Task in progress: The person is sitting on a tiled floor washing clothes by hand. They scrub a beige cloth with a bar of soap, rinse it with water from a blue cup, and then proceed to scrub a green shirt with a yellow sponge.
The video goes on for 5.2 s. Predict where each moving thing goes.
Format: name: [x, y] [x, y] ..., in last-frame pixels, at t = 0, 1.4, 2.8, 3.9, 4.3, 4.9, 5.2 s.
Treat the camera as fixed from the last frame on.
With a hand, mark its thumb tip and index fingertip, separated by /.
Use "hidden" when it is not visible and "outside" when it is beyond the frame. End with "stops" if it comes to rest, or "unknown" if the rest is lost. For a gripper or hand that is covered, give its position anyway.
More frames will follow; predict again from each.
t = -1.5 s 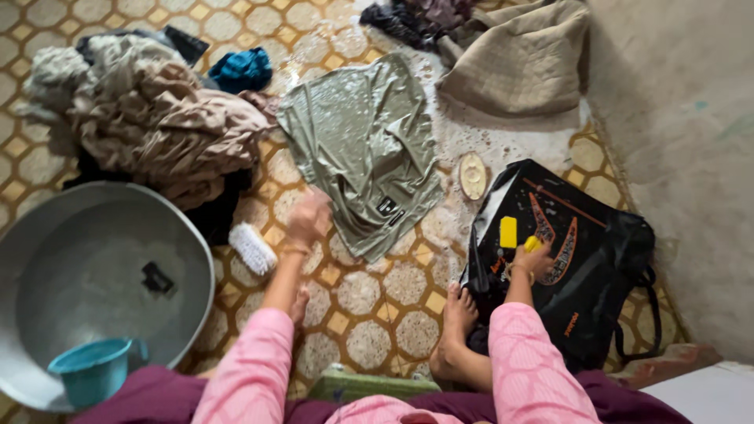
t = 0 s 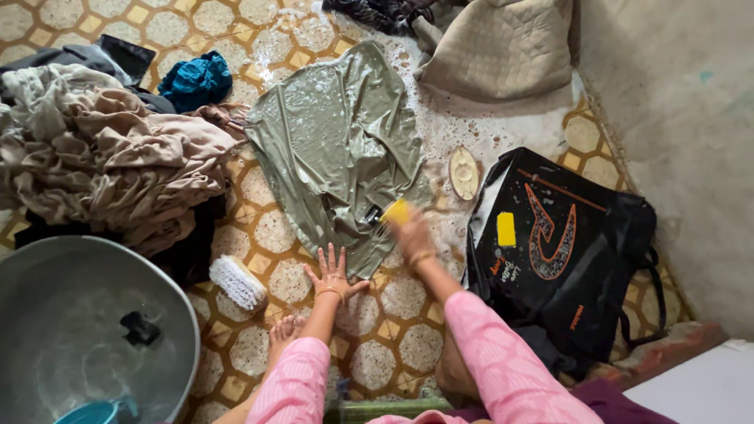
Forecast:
olive green shirt: [342, 153] [342, 153] [344, 163] [342, 215] [348, 225] [350, 223] [366, 218]
yellow soap bar: [397, 213] [382, 235] [402, 247] [410, 157] [405, 150] [388, 152] [317, 245]
left hand: [369, 286]/[342, 247] [365, 278]/[345, 249] [351, 261]/[345, 243] [366, 304]/[366, 272] [370, 306]/[373, 289] stops
right hand: [395, 223]/[395, 216] [390, 240]/[384, 227] [390, 255]/[397, 235] [396, 173]/[400, 161] [389, 165]/[387, 161] [372, 171]/[380, 155] [329, 253]/[315, 243]

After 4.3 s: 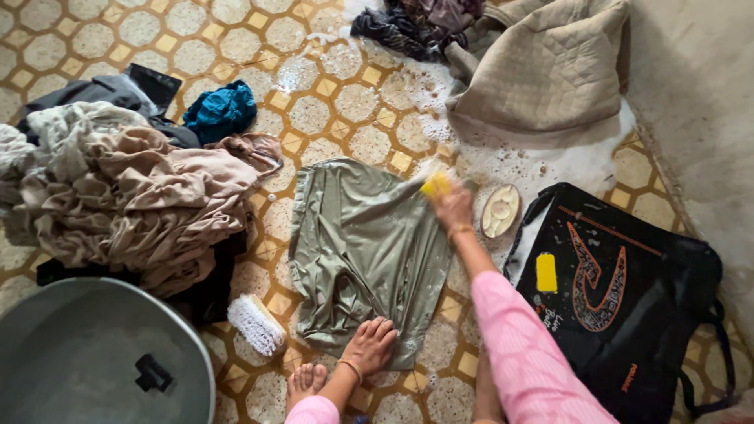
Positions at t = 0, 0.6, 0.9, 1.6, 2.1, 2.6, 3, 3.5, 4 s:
olive green shirt: [371, 257] [372, 258] [388, 253] [389, 245] [404, 252] [397, 261] [399, 270] [404, 278] [406, 279]
yellow soap bar: [436, 186] [417, 186] [338, 282] [410, 229] [380, 263] [355, 282] [353, 210] [369, 199] [405, 180]
left hand: [390, 350]/[395, 331] [392, 353]/[395, 332] [392, 354]/[396, 333] [345, 260]/[338, 255] [395, 326]/[409, 300] [394, 346]/[407, 322] [394, 346]/[409, 323] [395, 348]/[411, 326] [395, 334]/[398, 299]
right hand: [418, 201]/[416, 196] [399, 205]/[408, 188] [350, 290]/[336, 280] [411, 216]/[413, 199] [384, 268]/[380, 258] [365, 278]/[354, 268] [353, 231]/[352, 208] [369, 227]/[371, 208] [399, 194]/[405, 180]

